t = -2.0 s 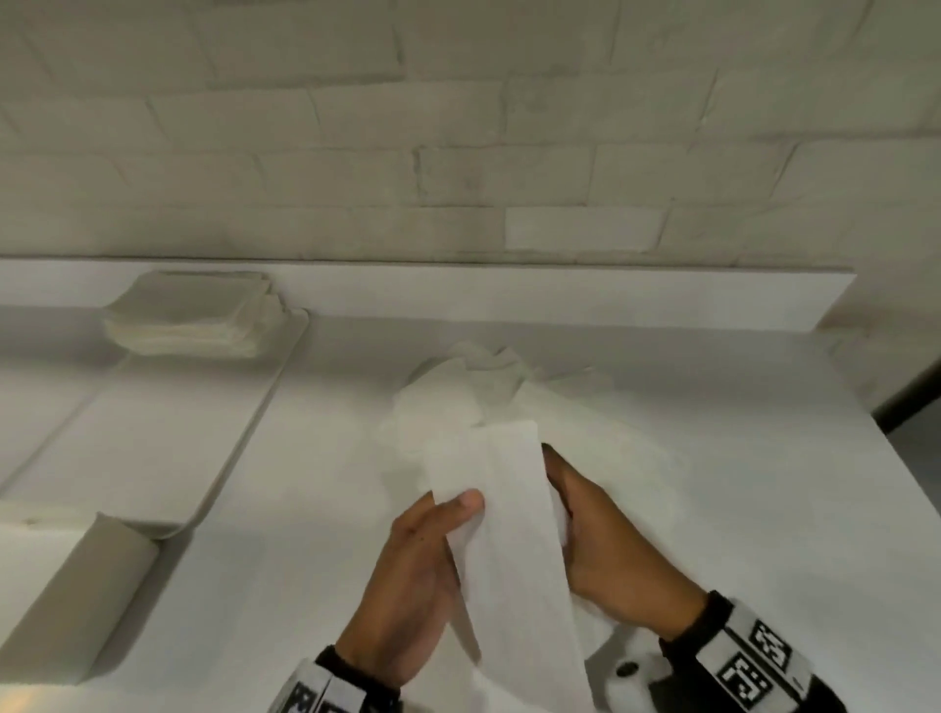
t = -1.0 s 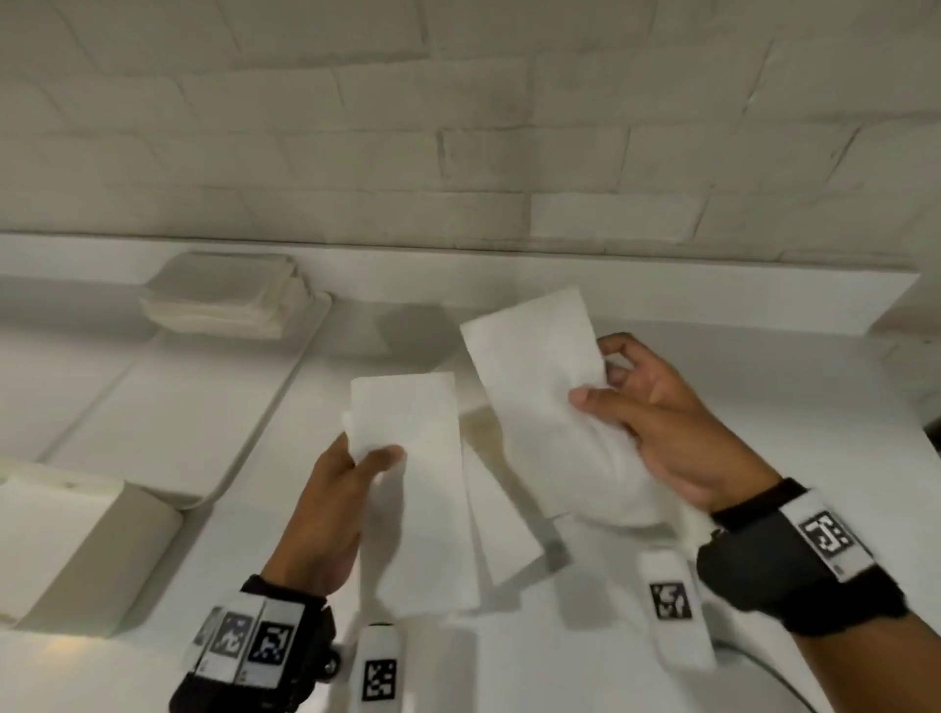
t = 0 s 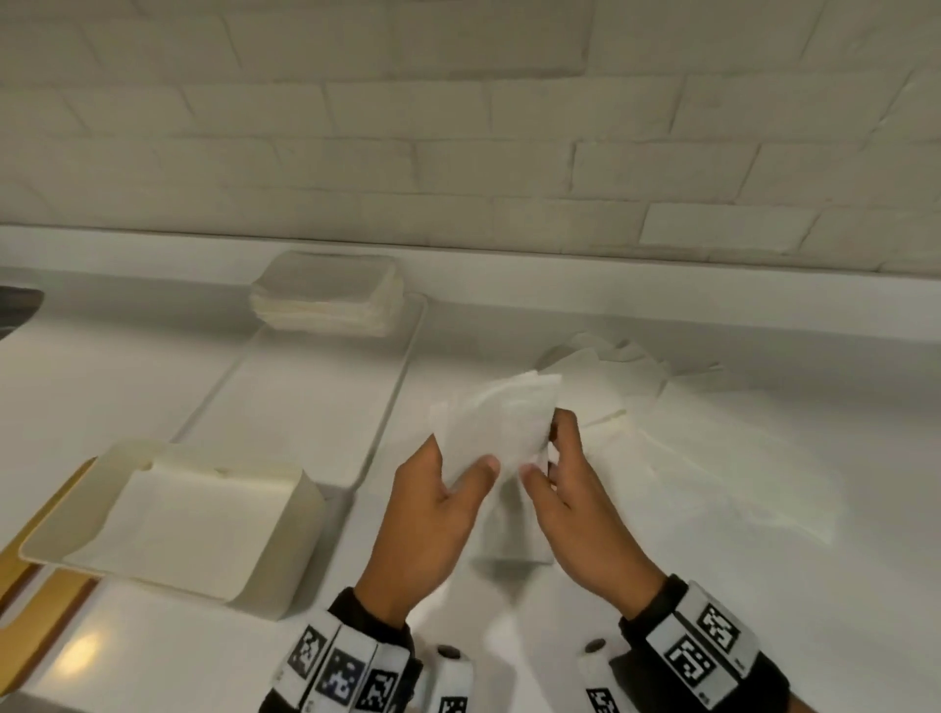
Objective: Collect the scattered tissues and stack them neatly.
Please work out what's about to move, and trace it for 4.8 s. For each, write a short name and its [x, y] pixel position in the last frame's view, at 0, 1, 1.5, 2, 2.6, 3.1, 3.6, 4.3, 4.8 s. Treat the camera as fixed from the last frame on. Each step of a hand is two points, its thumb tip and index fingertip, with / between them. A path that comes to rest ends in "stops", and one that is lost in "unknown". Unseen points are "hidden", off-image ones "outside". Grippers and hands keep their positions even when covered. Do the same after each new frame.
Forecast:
white paper tissues: [503, 456] [198, 459] [206, 513] [209, 546] hidden hidden [180, 524] stops
white paper tissues: hidden hidden hidden hidden [629, 455] [631, 462] [624, 511] [721, 489] [686, 491]
left hand: [491, 457]/[500, 420] [57, 472]/[42, 435] [78, 527]/[74, 447] [151, 541]/[156, 495] [649, 473]/[634, 447] [623, 478]/[621, 437] [582, 522]/[625, 509] [749, 553]/[680, 426] [733, 526]/[700, 476]
right hand: [525, 462]/[516, 417] [223, 454]/[189, 427] [204, 527]/[203, 473] [178, 554]/[152, 503] [764, 486]/[747, 434] [765, 468]/[770, 434] [849, 448]/[827, 398] [727, 494]/[694, 472] [750, 435]/[752, 414]

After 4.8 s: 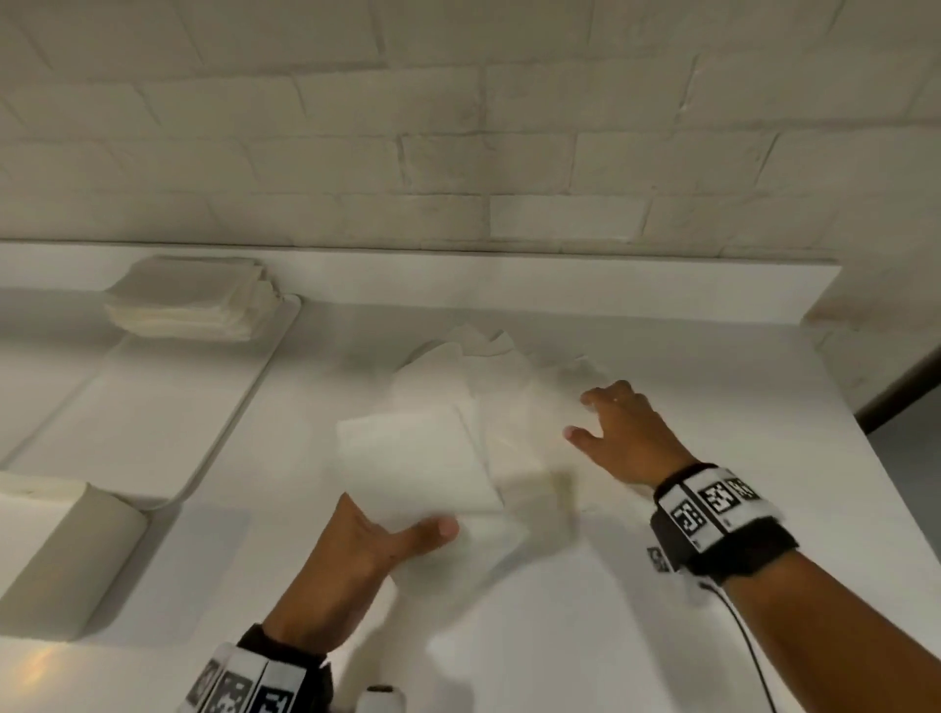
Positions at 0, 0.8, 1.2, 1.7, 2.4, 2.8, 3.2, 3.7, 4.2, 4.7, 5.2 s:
white paper tissues: [426, 492] [440, 519] [358, 533] [344, 480] [355, 378] [345, 374] [253, 409] [13, 523] [61, 546] [25, 542] [25, 542]
white paper tissues: hidden hidden hidden hidden hidden hidden hidden hidden hidden [549, 429] [496, 437]
left hand: [459, 526]/[454, 476] [426, 484]/[407, 436] [320, 512]/[338, 471] [289, 474]/[312, 451] [302, 417]/[295, 402] [281, 415]/[288, 383] [174, 444]/[194, 412] outside outside [60, 422]/[69, 393] [449, 505]/[468, 364]
right hand: [564, 427]/[580, 405] [445, 446]/[435, 427] [353, 471]/[343, 452] [326, 481]/[290, 442] [338, 421]/[309, 358] [336, 420]/[302, 368] [233, 457]/[214, 422] [3, 493]/outside outside [559, 438]/[560, 394] [485, 399]/[497, 427]

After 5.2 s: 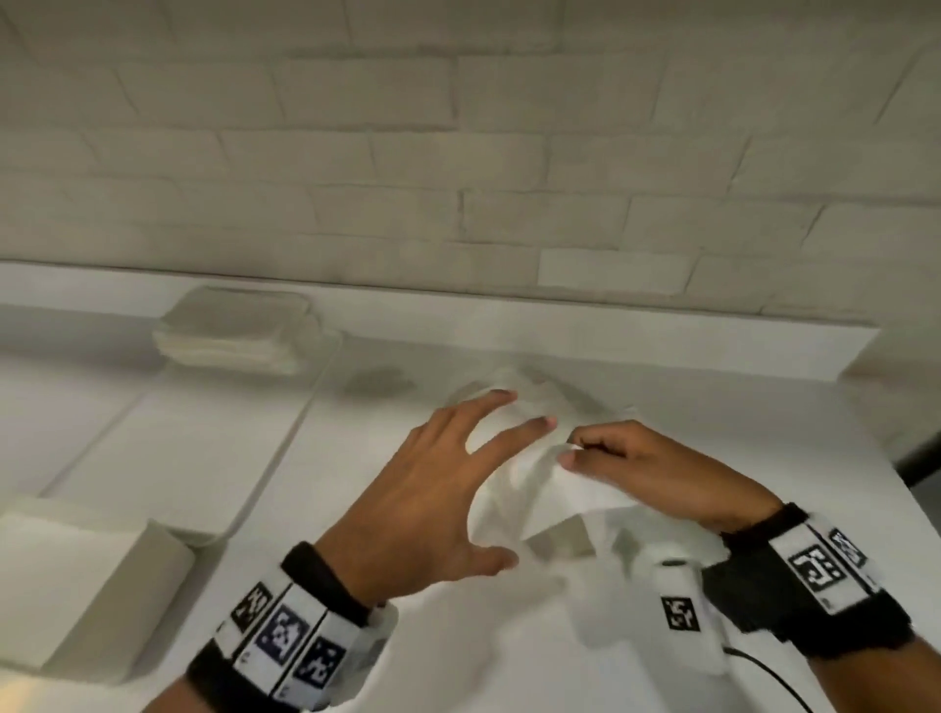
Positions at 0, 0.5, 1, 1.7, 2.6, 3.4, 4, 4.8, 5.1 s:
white paper tissues: [566, 492] [172, 589] outside [53, 593] [50, 579] [50, 579] [50, 579] [50, 579] hidden
white paper tissues: hidden hidden hidden hidden [486, 425] [532, 359] [359, 439] [300, 519] [69, 509]
left hand: [528, 563]/[551, 421] [110, 607]/[128, 572] outside outside/[41, 512] [82, 507]/[90, 481] [535, 346]/[542, 341] [303, 424]/[322, 392] [253, 471]/[291, 450] outside
right hand: [559, 454]/[566, 481] [155, 587]/[165, 552] outside [51, 656]/[66, 564] [461, 430]/[476, 393] [552, 336]/[559, 330] [569, 480]/[565, 471] [227, 562]/[284, 453] [77, 513]/[97, 498]

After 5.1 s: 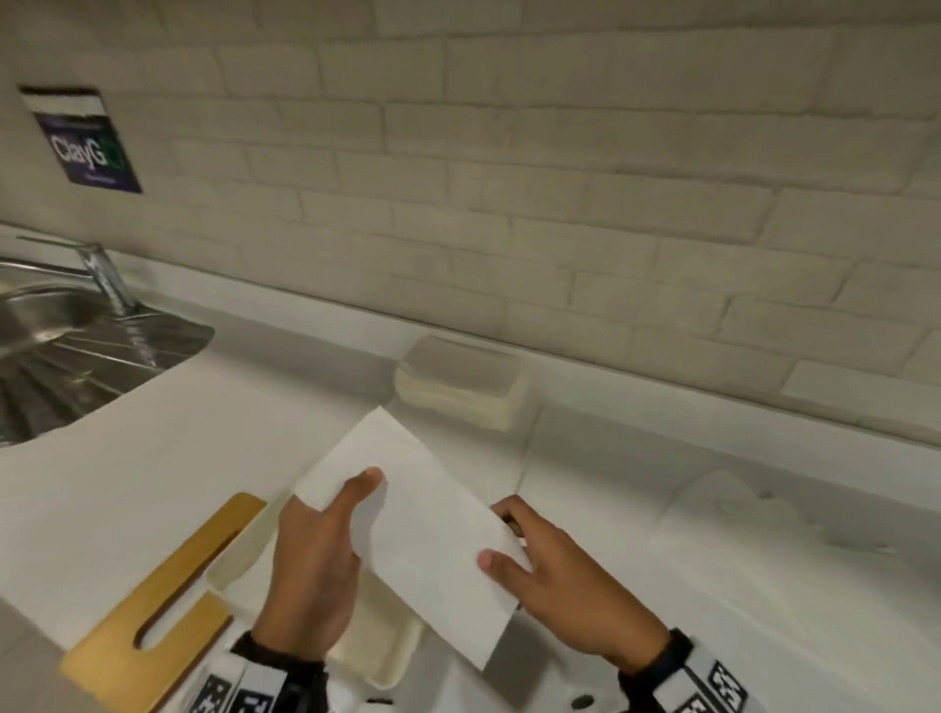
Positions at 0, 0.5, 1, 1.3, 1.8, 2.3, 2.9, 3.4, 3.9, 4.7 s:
white paper tissues: [426, 532] [329, 590] [354, 603] [329, 587] stops
white paper tissues: hidden hidden hidden hidden [857, 605] [925, 619] [806, 620] [680, 616] [751, 681] outside
left hand: [379, 473]/[379, 443] [271, 591]/[299, 510] [340, 635]/[351, 621] [308, 606]/[326, 574] [808, 575]/[823, 570] [838, 556]/[852, 548] [762, 612]/[780, 607] [668, 659]/[648, 589] outside/[684, 608] outside/[846, 702]
right hand: [476, 544]/[477, 532] [409, 606]/[390, 554] [484, 628]/[473, 567] [844, 625]/[845, 592] [909, 643]/[904, 618] outside outside [687, 643]/[694, 651] [751, 657]/[745, 625] [878, 663]/[835, 649]

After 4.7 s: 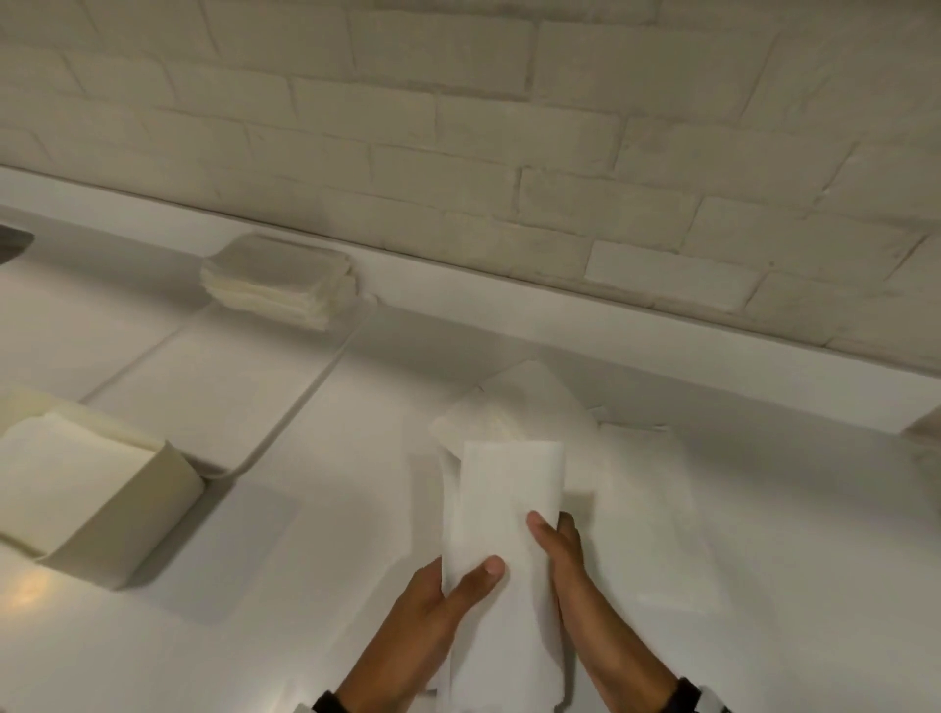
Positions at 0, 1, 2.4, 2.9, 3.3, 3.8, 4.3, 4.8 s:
white paper tissues: [504, 573] [500, 557] [495, 491] [307, 455] outside outside outside outside
left hand: [516, 564]/[510, 548] [486, 537]/[501, 492] [480, 498]/[482, 474] [358, 472]/[373, 444] outside outside outside [491, 465]/[505, 451]
right hand: [515, 510]/[522, 506] [506, 511]/[512, 469] [513, 495]/[509, 455] [398, 522]/[389, 484] [65, 433]/[43, 389] outside/[29, 428] [18, 497]/[57, 427] [640, 529]/[659, 489]

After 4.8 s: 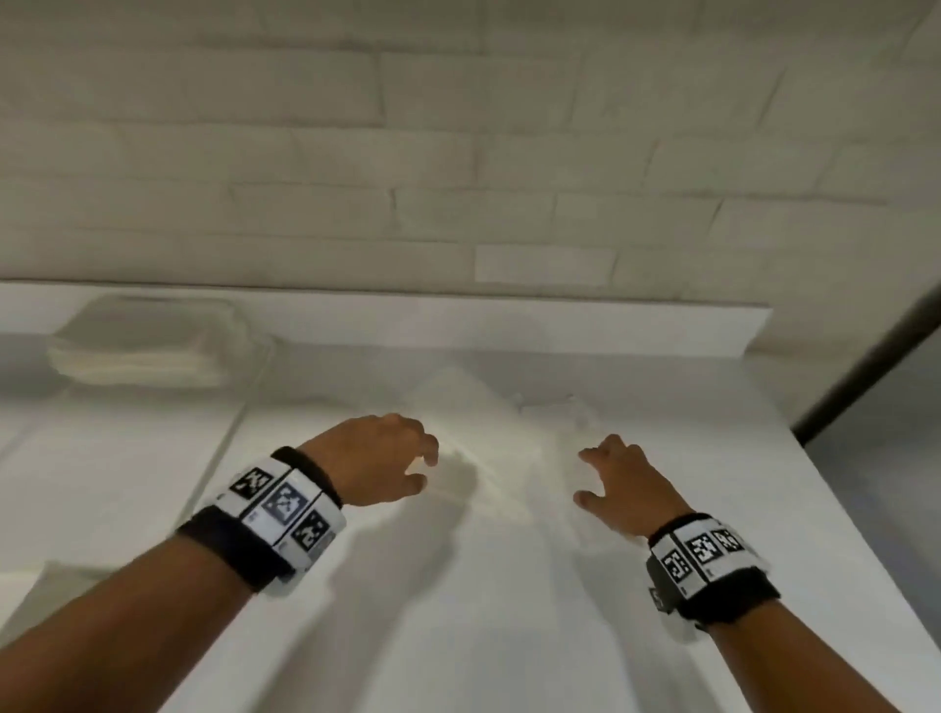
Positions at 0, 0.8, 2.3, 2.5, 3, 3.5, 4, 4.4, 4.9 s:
white paper tissue: [581, 470] [598, 452] [304, 457] [52, 530] outside outside stops
white paper tissues: hidden hidden hidden hidden hidden [551, 465] [551, 465] [591, 501] [580, 519]
left hand: [432, 475]/[442, 458] [501, 482]/[511, 469] [243, 474]/[253, 329] [38, 525]/[122, 368] outside outside [439, 517]/[449, 500] [586, 483]/[560, 522] [617, 483]/[608, 465]
right hand: [575, 492]/[583, 453] [608, 484]/[624, 455] [315, 432]/[274, 431] [44, 490]/outside outside [75, 535]/[76, 506] [593, 522]/[620, 489] [649, 495]/[649, 492] [653, 471]/[631, 462]

